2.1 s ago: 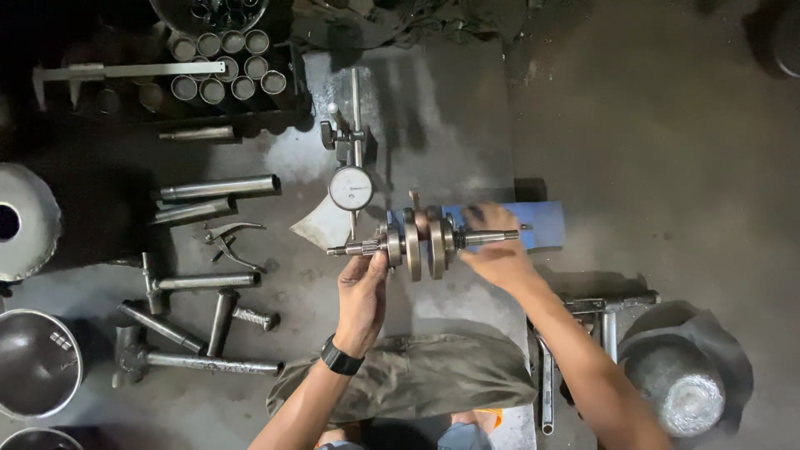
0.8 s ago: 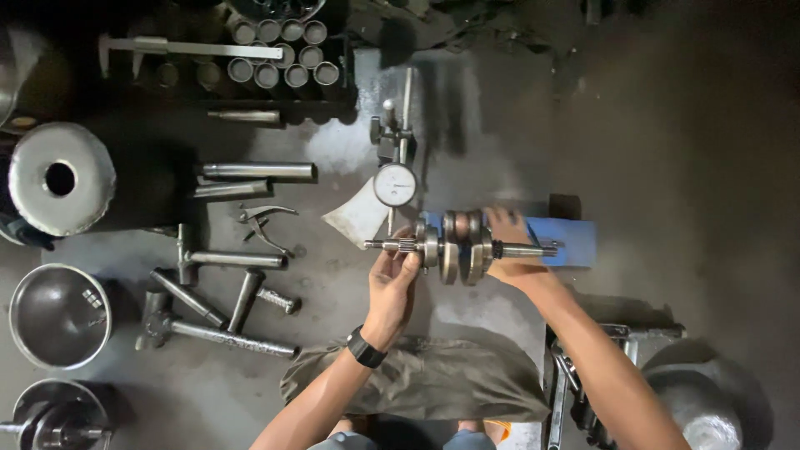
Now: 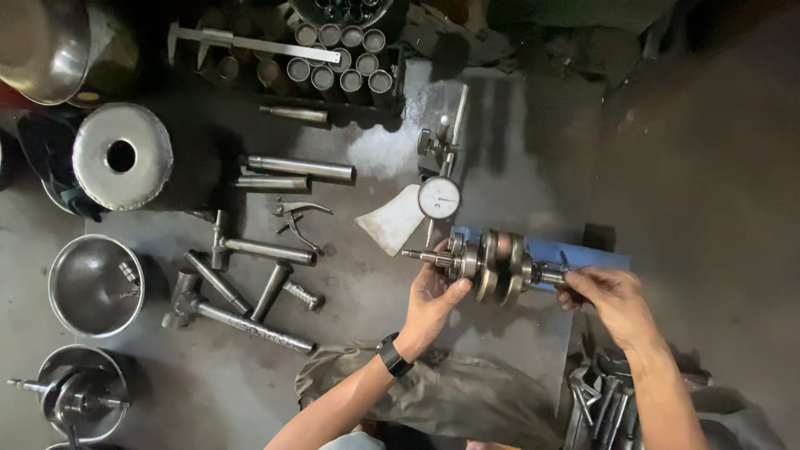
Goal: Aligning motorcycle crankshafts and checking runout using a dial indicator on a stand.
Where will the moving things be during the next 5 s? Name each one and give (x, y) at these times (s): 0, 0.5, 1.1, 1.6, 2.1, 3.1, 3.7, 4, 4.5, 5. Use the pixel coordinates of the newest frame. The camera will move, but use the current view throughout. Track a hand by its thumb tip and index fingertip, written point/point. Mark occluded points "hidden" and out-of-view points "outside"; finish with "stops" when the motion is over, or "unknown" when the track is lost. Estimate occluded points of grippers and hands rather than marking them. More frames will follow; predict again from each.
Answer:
left hand: (467, 284)/(450, 240) (466, 286)/(449, 241) (460, 281)/(447, 242) (454, 277)/(445, 242) (454, 275)/(443, 242) (455, 282)/(447, 248) (456, 285)/(446, 247) (457, 285)/(448, 249) (455, 280)/(448, 244) (441, 267)/(448, 245)
right hand: (572, 276)/(564, 280) (561, 286)/(563, 267) (556, 287)/(561, 265) (556, 276)/(555, 273) (560, 265)/(552, 271) (559, 281)/(555, 276) (553, 293)/(555, 275) (565, 278)/(560, 286) (623, 251)/(588, 249) (586, 259)/(576, 258)

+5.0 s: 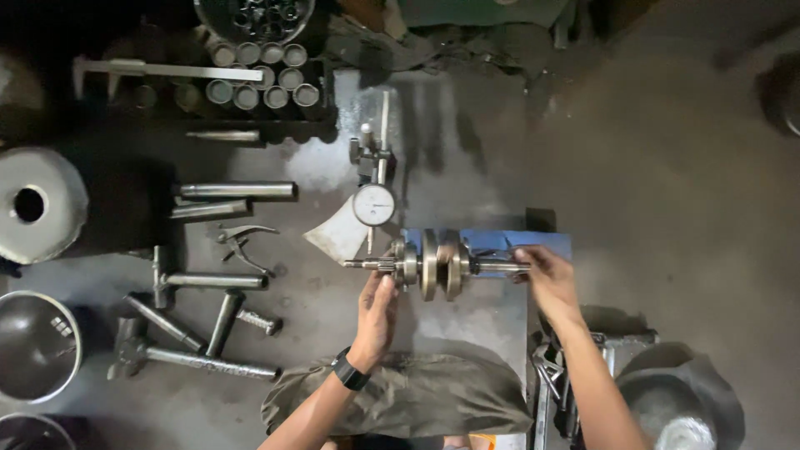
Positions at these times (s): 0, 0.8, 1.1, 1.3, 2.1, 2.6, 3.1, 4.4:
steel motorcycle crankshaft with connecting rod: (439, 265) (435, 263) (436, 265) (433, 265) (435, 264) (447, 260) (440, 264) (456, 300)
dial indicator on magnetic stand: (374, 205) (374, 205) (374, 205) (374, 205) (374, 205) (374, 205) (374, 205) (379, 234)
left hand: (388, 278)/(395, 256) (381, 279)/(391, 260) (382, 279)/(391, 255) (379, 280)/(388, 256) (378, 279)/(385, 254) (394, 273)/(399, 251) (390, 274)/(394, 252) (394, 194)/(401, 209)
right hand: (523, 250)/(516, 251) (487, 276)/(490, 274) (479, 259)/(475, 251) (472, 257)/(477, 252) (509, 249)/(517, 256) (529, 267)/(521, 243) (537, 249)/(527, 249) (597, 301)/(600, 293)

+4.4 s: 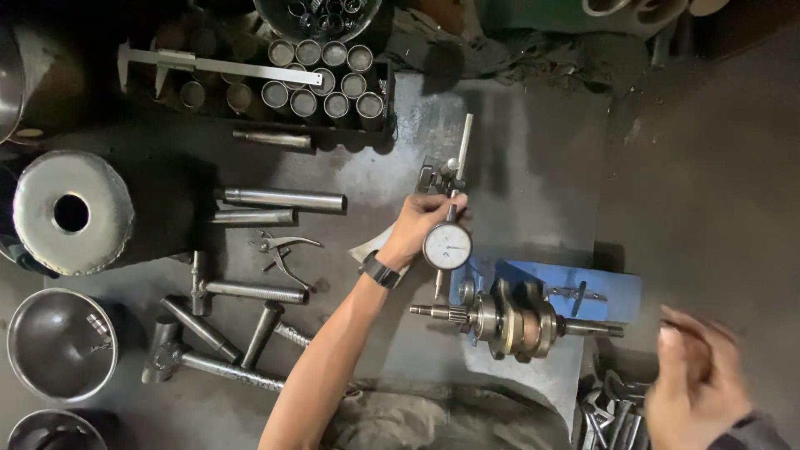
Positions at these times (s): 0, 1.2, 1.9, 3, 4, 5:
steel motorcycle crankshaft with connecting rod: (518, 320) (507, 322) (480, 315) (507, 314) stops
dial indicator on magnetic stand: (446, 245) (444, 243) (383, 232) (435, 239) stops
left hand: (458, 198)/(462, 215) (437, 192)/(453, 207) (380, 208)/(394, 207) (416, 206)/(414, 151) stops
right hand: (679, 340)/(681, 330) (639, 316)/(627, 310) (643, 306)/(606, 300) (588, 315)/(579, 330) (574, 343)/(576, 308) (591, 310)/(580, 318)

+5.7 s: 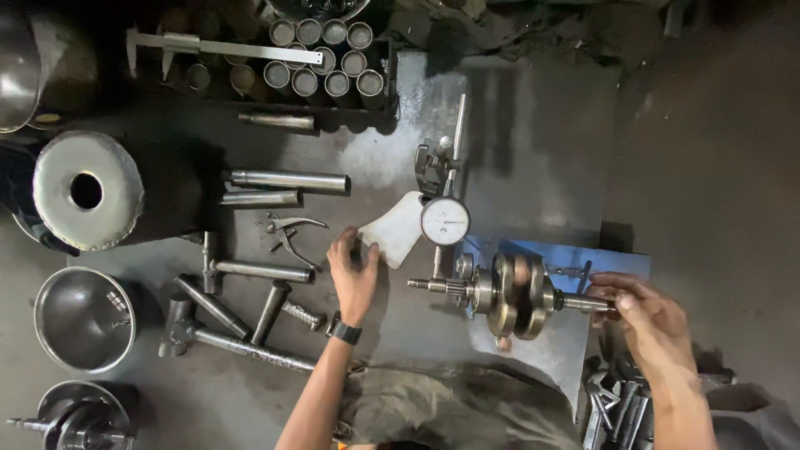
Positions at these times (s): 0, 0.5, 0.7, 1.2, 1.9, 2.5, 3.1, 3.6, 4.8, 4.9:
steel motorcycle crankshaft with connecting rod: (516, 296) (512, 294) (511, 300) (509, 297) (512, 305) (509, 301) (510, 305) (511, 298) (627, 372) (597, 325)
left hand: (376, 249)/(355, 230) (461, 324)/(444, 267) (473, 322)/(451, 262) (472, 320)/(452, 263) (474, 326)/(452, 266) (470, 325)/(452, 265) (469, 324)/(451, 265) (448, 305)/(437, 273) (624, 363)/(593, 325) (622, 407)/(576, 349)
right hand: (615, 297)/(601, 280) (591, 306)/(587, 299) (588, 316)/(588, 296) (599, 298)/(589, 302) (594, 307)/(584, 291) (597, 298)/(586, 308) (585, 323)/(583, 296) (593, 310)/(584, 288) (583, 397)/(615, 320) (585, 366)/(623, 307)

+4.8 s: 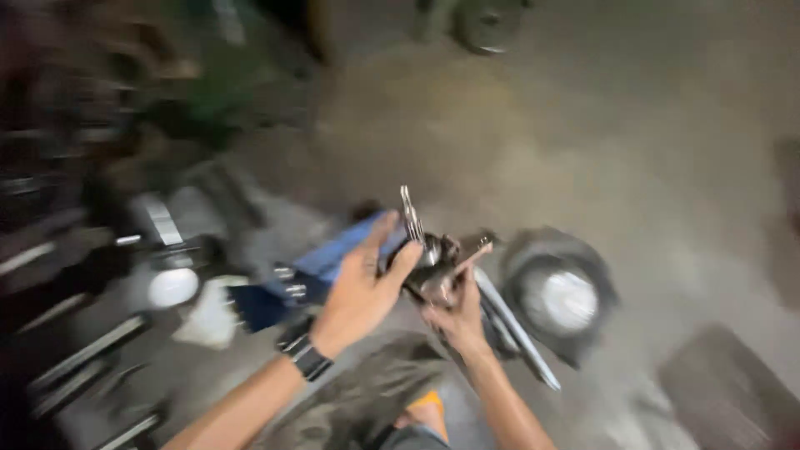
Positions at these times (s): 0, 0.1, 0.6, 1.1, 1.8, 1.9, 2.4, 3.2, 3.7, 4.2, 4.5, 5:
steel motorcycle crankshaft with connecting rod: (438, 269) (443, 252) (548, 265) (528, 342) (271, 225) (259, 216) (273, 216) (274, 206) (299, 224) stops
left hand: (399, 242)/(391, 224) (403, 278)/(378, 244) outside/(304, 406) (349, 359)/(353, 323) (166, 210)/(178, 195) (167, 223)/(177, 211) (214, 233)/(225, 235) (218, 226)/(223, 204) (231, 235)/(238, 192) stops
right hand: (420, 304)/(451, 243) (433, 286)/(466, 236) (525, 281)/(569, 243) (499, 367)/(543, 334) (321, 268)/(359, 196) (316, 241)/(338, 205) (305, 223)/(318, 201) (325, 209)/(337, 177) (383, 228)/(383, 232) (381, 229)/(384, 222) (385, 234)/(387, 228) (385, 229)/(384, 236)

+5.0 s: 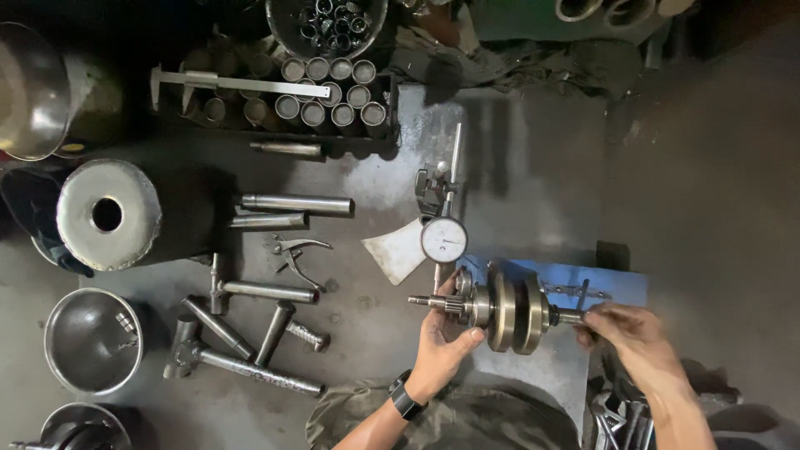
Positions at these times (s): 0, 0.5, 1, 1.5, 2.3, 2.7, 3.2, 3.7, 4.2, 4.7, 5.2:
steel motorcycle crankshaft with connecting rod: (512, 310) (506, 308) (495, 297) (497, 304) stops
dial indicator on magnetic stand: (444, 240) (444, 240) (423, 229) (427, 235) (435, 239) stops
left hand: (482, 331)/(459, 275) (422, 292)/(411, 253) (407, 200)/(415, 161) (419, 210)/(406, 158) (429, 209)/(417, 163) (430, 212)/(416, 163) (427, 212)/(416, 164) (426, 210)/(417, 164) (418, 224)/(407, 173) (457, 334)/(444, 281) (467, 330)/(450, 285)
right hand: (589, 321)/(583, 326) (582, 323)/(575, 294) (569, 313)/(567, 300) (576, 307)/(569, 314) (576, 322)/(576, 316) (577, 319)/(571, 314) (576, 329)/(575, 312) (584, 311)/(574, 321) (579, 321)/(572, 295) (571, 315)/(571, 305) (578, 306)/(568, 309)

